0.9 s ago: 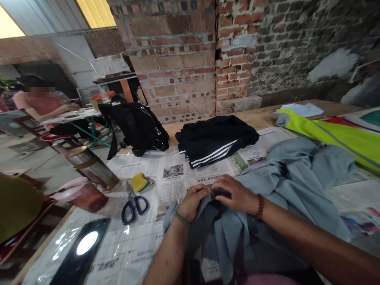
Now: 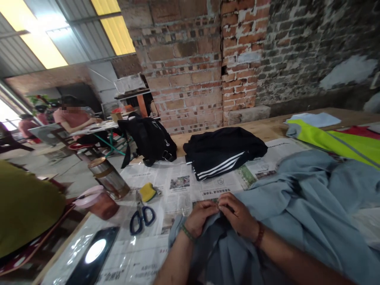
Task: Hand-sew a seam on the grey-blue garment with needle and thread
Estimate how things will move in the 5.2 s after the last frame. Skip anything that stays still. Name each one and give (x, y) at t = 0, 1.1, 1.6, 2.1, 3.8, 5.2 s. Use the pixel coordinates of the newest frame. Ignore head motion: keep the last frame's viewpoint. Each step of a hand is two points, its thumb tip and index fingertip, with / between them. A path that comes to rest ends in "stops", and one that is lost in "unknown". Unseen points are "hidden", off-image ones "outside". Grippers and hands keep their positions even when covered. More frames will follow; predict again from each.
grey-blue garment: (279, 218) (282, 225) (273, 231) (273, 232) (276, 213) (277, 220)
sewing needle with thread: (218, 204) (219, 184) (220, 157) (221, 154) hidden (219, 212)
left hand: (220, 210)/(220, 210) (223, 212)/(222, 213) (222, 211)/(220, 212) (222, 210)/(220, 212) (213, 205)/(212, 208) (216, 208)/(216, 209)
right hand: (221, 208)/(219, 210) (222, 183)/(221, 184) (225, 159)/(219, 160) (224, 157)/(219, 158) (258, 234)/(258, 244) (220, 215)/(220, 221)

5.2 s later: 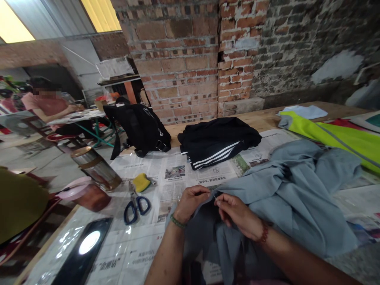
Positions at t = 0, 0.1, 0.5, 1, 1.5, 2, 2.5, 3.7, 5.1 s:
grey-blue garment: (270, 202) (270, 202) (269, 202) (272, 199) (271, 200) (270, 200) (270, 200) (265, 213) (263, 213)
sewing needle with thread: (214, 199) (214, 197) (215, 195) (213, 187) (214, 189) (215, 189) (219, 184) (225, 131) (220, 169)
left hand: (212, 195)/(212, 195) (213, 195)/(213, 196) (213, 196)/(214, 197) (212, 194)/(214, 194) (213, 193)/(214, 192) (215, 193)/(215, 193) (219, 196)/(220, 195) (213, 197)/(214, 193) (212, 193)/(211, 193)
right hand: (215, 201)/(215, 206) (215, 200)/(216, 206) (217, 202)/(213, 201) (214, 185)/(212, 190) (216, 192)/(215, 187) (216, 192)/(217, 193) (219, 182)/(222, 186) (226, 132)/(226, 132) (222, 171)/(220, 173)

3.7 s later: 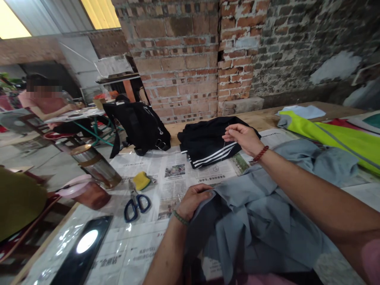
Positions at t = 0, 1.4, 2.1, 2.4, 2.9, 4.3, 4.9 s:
grey-blue garment: (264, 210) (262, 210) (262, 211) (263, 211) (262, 212) (269, 197) (271, 193)
sewing needle with thread: (226, 130) (220, 167) (224, 169) (217, 174) (214, 183) (212, 187) (217, 187)
right hand: (227, 130)/(227, 130) (222, 169)/(220, 171) (224, 169)/(225, 172) (221, 173)/(217, 175) (220, 182)/(214, 186) (214, 190)/(212, 192) (220, 183)/(220, 187)

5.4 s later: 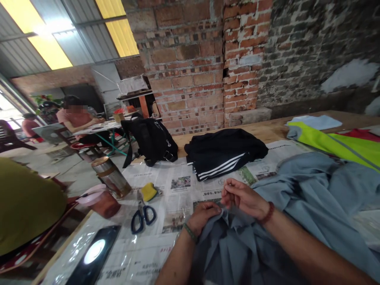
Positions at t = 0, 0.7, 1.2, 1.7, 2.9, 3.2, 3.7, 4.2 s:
grey-blue garment: (282, 214) (273, 225) (278, 216) (280, 213) (278, 218) (278, 218) (278, 218) (281, 216)
sewing needle with thread: (224, 186) (226, 154) (223, 209) (235, 202) (221, 211) (220, 208) (222, 205) (220, 200)
left hand: (223, 211)/(221, 212) (221, 210)/(219, 212) (211, 200)/(209, 203) (217, 208)/(216, 209) (217, 208)/(217, 207) (219, 208)/(220, 208) (219, 208)/(221, 209) (217, 208)/(219, 206)
right hand: (226, 186)/(227, 188) (229, 153)/(227, 152) (227, 214)/(225, 216) (238, 200)/(236, 202) (225, 215)/(223, 222) (224, 213)/(224, 220) (227, 210)/(224, 210) (231, 204)/(222, 186)

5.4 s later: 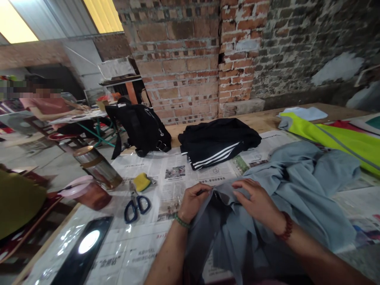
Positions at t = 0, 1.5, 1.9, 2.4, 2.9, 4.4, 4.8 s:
grey-blue garment: (273, 202) (268, 201) (268, 200) (269, 198) (271, 196) (261, 211) (261, 212)
sewing needle with thread: hidden (212, 188) (213, 187) (213, 188) (220, 181) (221, 146) (210, 178)
left hand: (210, 193)/(212, 190) (214, 191)/(212, 189) (212, 189)/(211, 187) (212, 191)/(212, 190) (218, 192)/(217, 190) (207, 190)/(206, 189) (206, 191)/(205, 190)
right hand: (235, 192)/(230, 188) (213, 187)/(213, 187) (216, 188)/(215, 186) (214, 189)/(213, 190) (222, 178)/(224, 181) (224, 149)/(221, 148) (215, 178)/(209, 182)

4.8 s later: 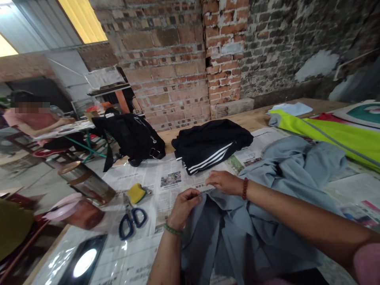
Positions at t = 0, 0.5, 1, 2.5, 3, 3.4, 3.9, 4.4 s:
grey-blue garment: (258, 214) (259, 213) (260, 214) (265, 199) (260, 213) (259, 211) (260, 211) (265, 199)
sewing needle with thread: (206, 183) (203, 191) (202, 191) (207, 190) (208, 165) (202, 158) (203, 154) (211, 193)
right hand: (211, 183)/(205, 187) (208, 188)/(203, 194) (209, 190)/(202, 195) (209, 192)/(207, 194) (209, 166)/(209, 166) (205, 157)/(204, 158) (206, 155)/(202, 157) (216, 202)/(215, 199)

